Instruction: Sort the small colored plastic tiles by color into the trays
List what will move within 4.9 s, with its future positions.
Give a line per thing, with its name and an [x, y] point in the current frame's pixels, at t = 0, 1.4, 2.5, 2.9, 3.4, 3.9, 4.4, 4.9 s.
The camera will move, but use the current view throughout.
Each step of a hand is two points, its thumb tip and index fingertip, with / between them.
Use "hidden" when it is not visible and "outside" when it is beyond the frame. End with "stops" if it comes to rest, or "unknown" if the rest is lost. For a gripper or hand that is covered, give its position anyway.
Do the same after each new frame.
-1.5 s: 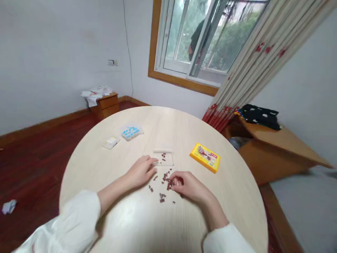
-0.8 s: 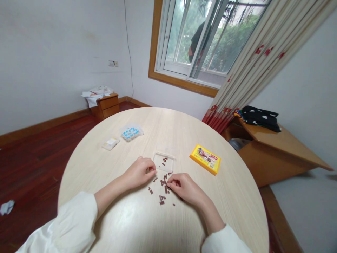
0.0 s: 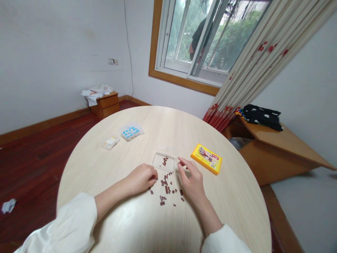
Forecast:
left hand: [155, 180]/[157, 182] [160, 177]/[159, 178] [157, 162]/[159, 164] [158, 162]/[162, 154] [159, 176]/[159, 178] [162, 184]/[166, 186] [161, 181]/[163, 186] [160, 179]/[160, 184]
right hand: [180, 165]/[177, 158] [173, 168]/[169, 166] [167, 186]/[172, 190] [169, 190]/[171, 193] [176, 170]/[175, 172] [179, 162]/[176, 157] [178, 166]/[174, 163] [171, 186]/[166, 183]

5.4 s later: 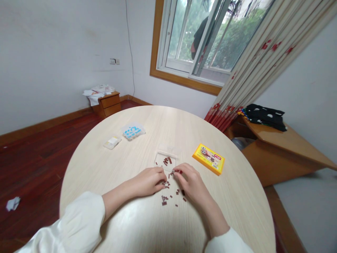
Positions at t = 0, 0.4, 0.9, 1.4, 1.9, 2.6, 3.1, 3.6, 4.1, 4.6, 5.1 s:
left hand: [164, 186]/[165, 184] [163, 185]/[165, 187] [165, 184]/[165, 188] [160, 181]/[161, 186] [159, 159]/[162, 162] [159, 173]/[158, 174] [152, 196]/[158, 188] [153, 192]/[154, 196] [149, 193]/[155, 193] [152, 189]/[154, 195] [159, 162]/[159, 165]
right hand: [176, 172]/[173, 173] [181, 163]/[178, 157] [182, 163]/[182, 152] [181, 163]/[181, 152] [181, 163]/[180, 153] [167, 184]/[164, 180] [170, 183]/[166, 189] [180, 166]/[176, 167] [185, 164]/[182, 153] [185, 164]/[183, 154] [184, 165]/[180, 155]

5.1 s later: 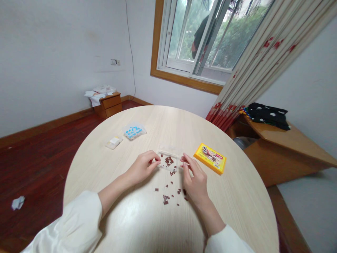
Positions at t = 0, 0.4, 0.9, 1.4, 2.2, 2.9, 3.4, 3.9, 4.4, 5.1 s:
left hand: [160, 161]/[161, 164] [163, 159]/[164, 151] [163, 172]/[159, 176] [155, 191]/[156, 193] [160, 160]/[164, 154] [160, 160]/[162, 154] [162, 167]/[163, 170] [165, 177]/[170, 177] [168, 176]/[169, 179] [163, 164]/[167, 165]
right hand: [185, 164]/[181, 154] [176, 169]/[170, 164] [170, 185]/[165, 191] [183, 165]/[179, 163] [183, 164]/[180, 157] [180, 167]/[174, 162] [174, 174]/[169, 175] [183, 164]/[178, 163] [182, 161]/[178, 159] [184, 161]/[192, 146]

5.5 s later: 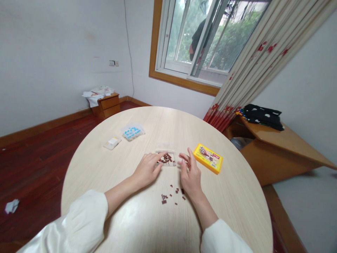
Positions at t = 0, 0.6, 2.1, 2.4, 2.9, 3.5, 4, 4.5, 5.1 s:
left hand: [162, 164]/[167, 152] [162, 165]/[158, 172] [164, 168]/[165, 170] [158, 161]/[162, 155] [166, 181]/[164, 183] [164, 205]/[168, 195] [163, 190]/[164, 194] [162, 188]/[163, 192] [158, 157]/[161, 157]
right hand: [183, 161]/[187, 148] [173, 187]/[169, 184] [171, 170]/[167, 169] [172, 170]/[169, 168] [177, 196]/[172, 186] [175, 178]/[173, 180] [177, 160]/[175, 158] [179, 159]/[178, 151] [179, 159]/[177, 151]

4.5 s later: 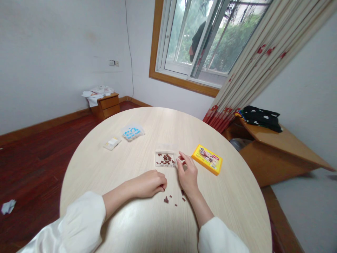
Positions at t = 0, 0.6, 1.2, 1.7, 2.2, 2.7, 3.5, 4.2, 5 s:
small brown tile: [184, 199] [184, 199] [184, 199] [184, 199] [178, 192] [177, 166] hidden hidden hidden
left hand: [161, 189]/[163, 193] [158, 157]/[161, 158] [165, 170]/[164, 166] [168, 209]/[173, 188] [164, 184]/[163, 186] [162, 175]/[161, 178] [161, 169]/[162, 173] [160, 162]/[162, 154] [157, 169]/[159, 171]
right hand: [179, 159]/[177, 152] [179, 160]/[177, 152] [174, 170]/[172, 171] [187, 206]/[178, 193] [181, 194]/[179, 195] [177, 167]/[177, 167] [180, 159]/[182, 151] [170, 167]/[168, 165] [175, 164]/[172, 163]

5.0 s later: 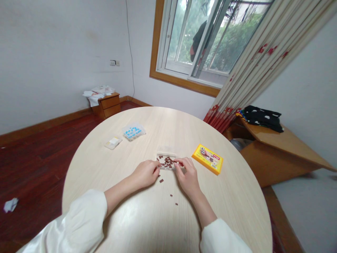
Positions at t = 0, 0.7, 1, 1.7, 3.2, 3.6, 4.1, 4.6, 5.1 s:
small brown tile: [176, 204] [176, 204] [176, 204] [176, 204] [176, 204] [176, 204] [176, 204] [176, 204] [171, 179]
small brown tile: [171, 195] [171, 195] [171, 195] [171, 195] [172, 197] [165, 165] hidden hidden hidden
left hand: [158, 169]/[160, 170] [158, 175]/[160, 180] [159, 174]/[161, 177] [159, 162]/[161, 146] [172, 200]/[172, 200] [166, 165]/[168, 167] [166, 164]/[165, 147] [165, 162]/[162, 147] [163, 161]/[157, 166]
right hand: [176, 163]/[173, 162] [177, 164]/[174, 163] [177, 165]/[174, 163] [170, 169]/[167, 167] [180, 160]/[188, 147] [181, 161]/[187, 147] [173, 184]/[172, 183] [177, 207]/[176, 201] [171, 179]/[171, 182]

